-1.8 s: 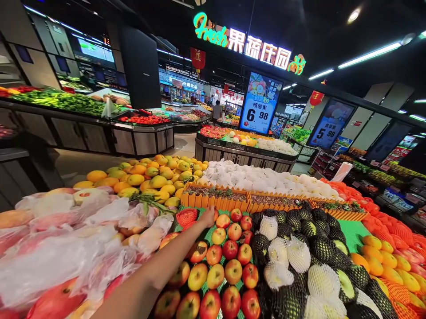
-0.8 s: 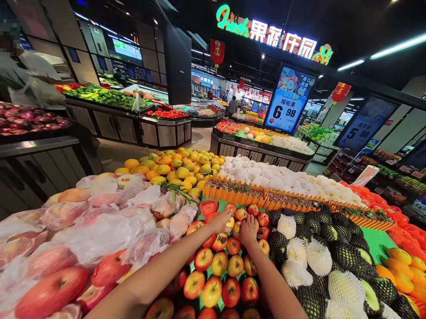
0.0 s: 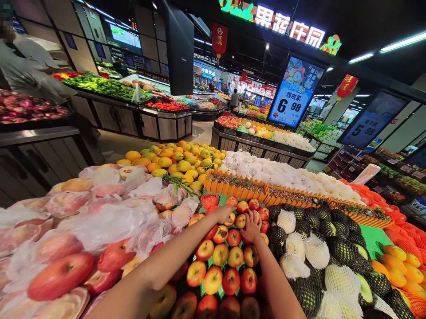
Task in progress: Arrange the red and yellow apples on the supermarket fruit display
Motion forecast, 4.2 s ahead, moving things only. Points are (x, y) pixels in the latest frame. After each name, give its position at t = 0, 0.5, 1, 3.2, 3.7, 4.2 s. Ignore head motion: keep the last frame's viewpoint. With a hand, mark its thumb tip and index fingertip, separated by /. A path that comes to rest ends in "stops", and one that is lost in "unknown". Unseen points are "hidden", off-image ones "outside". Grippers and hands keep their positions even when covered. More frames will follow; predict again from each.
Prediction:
red foam fruit netting: (210, 202) (210, 202) (210, 202) (248, 222) (260, 240) (270, 264)
small red-yellow apple: (232, 203) (232, 203) (232, 203) (231, 222) (225, 211) (221, 203)
left hand: (230, 219)/(235, 210) (219, 217)/(223, 216) (219, 219)/(221, 204) (235, 221)/(232, 215) unknown
right hand: (242, 231)/(246, 214) (242, 231)/(246, 214) (243, 230)/(244, 215) (243, 230)/(244, 231) (251, 248)/(256, 244) (261, 280)/(268, 277)

